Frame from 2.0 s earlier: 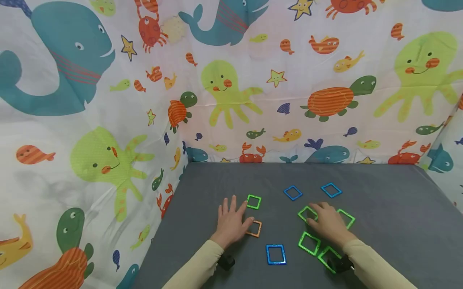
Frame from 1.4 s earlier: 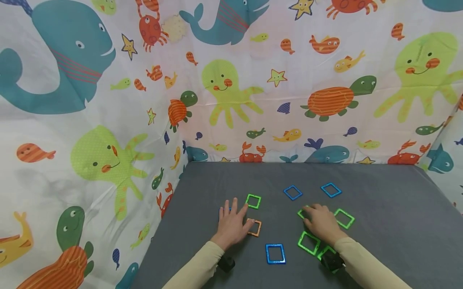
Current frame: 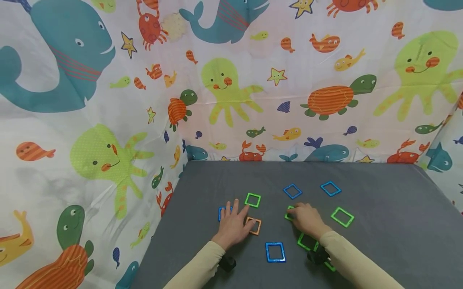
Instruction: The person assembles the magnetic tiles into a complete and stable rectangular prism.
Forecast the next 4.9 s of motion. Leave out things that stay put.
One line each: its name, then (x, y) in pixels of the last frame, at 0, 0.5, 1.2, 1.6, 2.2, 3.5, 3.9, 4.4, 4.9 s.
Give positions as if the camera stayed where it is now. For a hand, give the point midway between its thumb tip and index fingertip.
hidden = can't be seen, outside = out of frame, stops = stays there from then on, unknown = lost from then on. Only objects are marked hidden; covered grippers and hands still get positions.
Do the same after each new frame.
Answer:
green square magnetic tile: (294, 214) (290, 219) stops
orange square magnetic tile: (253, 226) (253, 226) (253, 226) (253, 226) (253, 226) (259, 225) (265, 223) (271, 222) (274, 222)
right hand: (291, 215) (287, 220) (287, 222) stops

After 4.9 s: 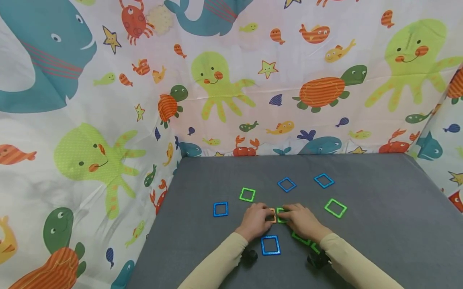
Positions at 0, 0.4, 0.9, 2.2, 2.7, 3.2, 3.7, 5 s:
left hand: (274, 217) (274, 217) (274, 217) (260, 204) (255, 191) (254, 192) (254, 193) (259, 196)

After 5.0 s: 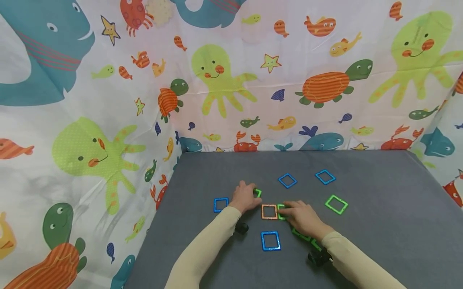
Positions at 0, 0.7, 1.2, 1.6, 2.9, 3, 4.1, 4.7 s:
green square magnetic tile: (254, 193) (259, 199) (259, 206) stops
left hand: (259, 192) (264, 197) (264, 205) (264, 207) (266, 209) (266, 209) (264, 202) (262, 200)

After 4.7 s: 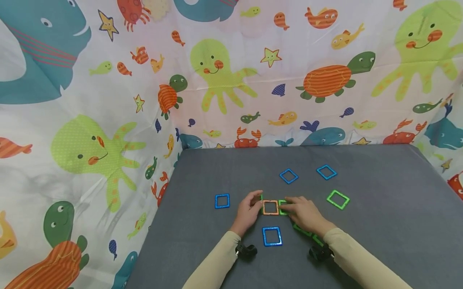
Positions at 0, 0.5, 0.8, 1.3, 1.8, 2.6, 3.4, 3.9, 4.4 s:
right hand: (284, 209) (284, 209) (284, 209) (284, 209) (284, 210) (320, 199) (334, 203) stops

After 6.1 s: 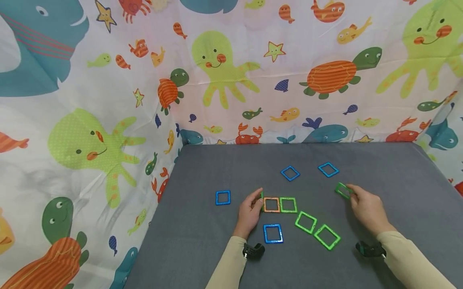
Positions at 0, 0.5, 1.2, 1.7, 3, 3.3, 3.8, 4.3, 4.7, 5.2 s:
green square magnetic tile: (344, 191) (333, 190) (294, 188) (279, 191) (270, 194) stops
right hand: (348, 188) (338, 187) (298, 184) (283, 187) (274, 189) (273, 189) (273, 189) (273, 189) (273, 188) (279, 178)

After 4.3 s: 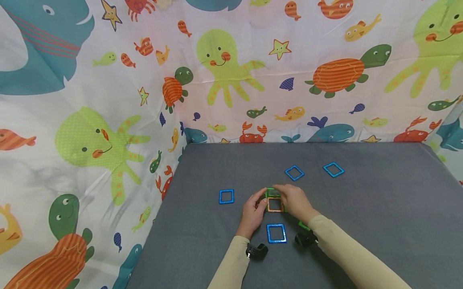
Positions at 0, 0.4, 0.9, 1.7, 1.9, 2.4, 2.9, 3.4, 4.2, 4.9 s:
right hand: (277, 189) (276, 188) (283, 178) (287, 173) (288, 173) (290, 173) (291, 177) (292, 177) (297, 177) (306, 173)

